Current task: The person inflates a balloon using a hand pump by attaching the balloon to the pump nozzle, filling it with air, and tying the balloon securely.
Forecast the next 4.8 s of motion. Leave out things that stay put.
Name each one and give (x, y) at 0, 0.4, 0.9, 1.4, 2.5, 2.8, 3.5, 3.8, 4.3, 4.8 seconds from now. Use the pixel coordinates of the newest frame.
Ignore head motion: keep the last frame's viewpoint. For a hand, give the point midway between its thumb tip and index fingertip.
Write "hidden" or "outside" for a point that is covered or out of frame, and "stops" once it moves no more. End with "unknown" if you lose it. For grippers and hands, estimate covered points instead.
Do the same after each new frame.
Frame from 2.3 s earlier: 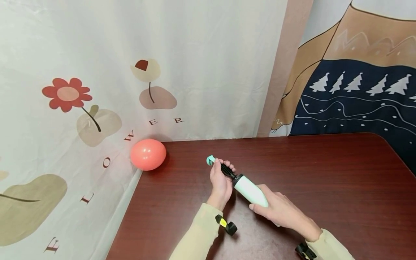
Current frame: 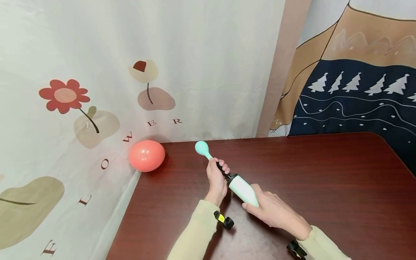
turquoise balloon: (202, 148) (191, 142) (195, 147) (198, 145) (200, 147) (191, 144) (194, 148) (198, 148) (186, 149) (199, 151)
left hand: (210, 160) (199, 153) (204, 157) (205, 156) (211, 159) (200, 154) (207, 160) (209, 159) (196, 158) (211, 163)
right hand: (241, 199) (239, 199) (245, 204) (236, 196) (237, 193) (243, 200) (252, 198) (246, 197) (256, 209) (244, 199)

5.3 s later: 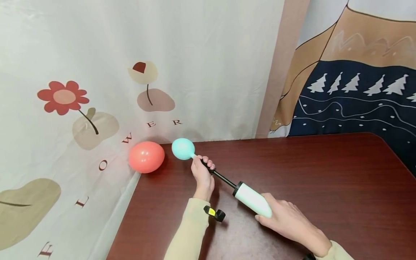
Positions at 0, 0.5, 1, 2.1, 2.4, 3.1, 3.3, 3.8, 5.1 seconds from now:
turquoise balloon: (183, 149) (200, 151) (187, 147) (190, 147) (190, 148) (196, 149) (186, 147) (199, 150) (196, 150)
left hand: (194, 157) (210, 164) (198, 157) (199, 157) (200, 157) (205, 160) (197, 156) (212, 163) (209, 164)
right hand: (252, 208) (246, 204) (251, 205) (251, 205) (256, 210) (246, 203) (254, 208) (248, 201) (244, 201)

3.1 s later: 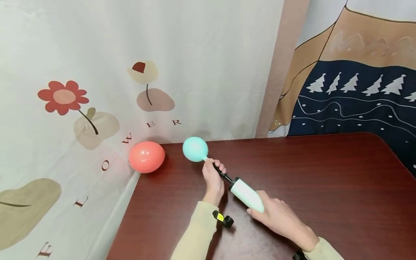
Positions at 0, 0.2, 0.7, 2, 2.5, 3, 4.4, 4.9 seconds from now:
turquoise balloon: (195, 149) (185, 147) (198, 150) (196, 150) (183, 150) (197, 145) (199, 152) (184, 152)
mint and black hand pump: (244, 194) (248, 194) (247, 190) (244, 191) (244, 196) (248, 196) (246, 193) (253, 198)
left hand: (205, 160) (197, 156) (211, 163) (208, 164) (195, 160) (208, 161) (211, 165) (197, 162)
right hand: (246, 203) (254, 208) (247, 201) (244, 201) (249, 209) (249, 208) (244, 204) (259, 212)

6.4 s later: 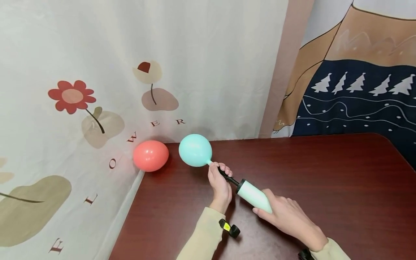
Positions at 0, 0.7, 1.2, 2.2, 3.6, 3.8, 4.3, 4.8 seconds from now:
turquoise balloon: (195, 150) (184, 149) (199, 149) (192, 146) (199, 149) (198, 149) (186, 144) (197, 149)
left hand: (212, 165) (197, 159) (213, 166) (203, 161) (213, 164) (208, 163) (197, 159) (210, 165)
right hand: (252, 203) (258, 210) (246, 204) (248, 209) (245, 203) (246, 206) (253, 214) (242, 202)

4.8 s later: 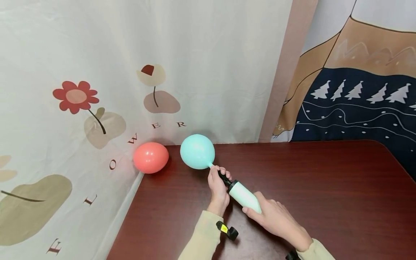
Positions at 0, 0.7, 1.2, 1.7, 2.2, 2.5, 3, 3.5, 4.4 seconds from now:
turquoise balloon: (198, 152) (189, 145) (198, 149) (191, 148) (191, 151) (198, 153) (202, 154) (192, 154) (205, 151)
mint and black hand pump: (244, 197) (251, 203) (246, 197) (246, 200) (251, 204) (247, 200) (242, 197) (246, 205) (299, 191)
left hand: (210, 167) (200, 160) (213, 166) (201, 162) (204, 164) (211, 167) (213, 169) (203, 165) (208, 167)
right hand: (242, 205) (256, 218) (245, 205) (248, 211) (255, 219) (248, 212) (241, 206) (244, 213) (299, 197)

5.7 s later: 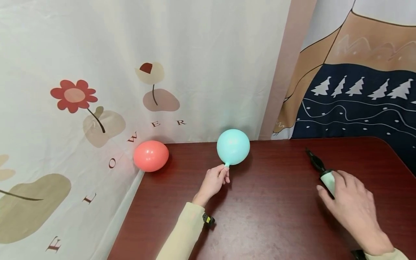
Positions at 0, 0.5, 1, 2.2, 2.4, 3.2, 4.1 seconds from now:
turquoise balloon: (233, 147) (245, 150) (255, 155) (260, 146) (271, 140) (242, 144) (226, 173)
mint and black hand pump: (332, 183) (340, 191) stops
left hand: (222, 173) (231, 177) (240, 181) (242, 194) (240, 197) (249, 198) (242, 185)
right hand: (321, 182) (270, 176) (244, 175) (251, 163) (259, 157) (244, 165) (241, 188)

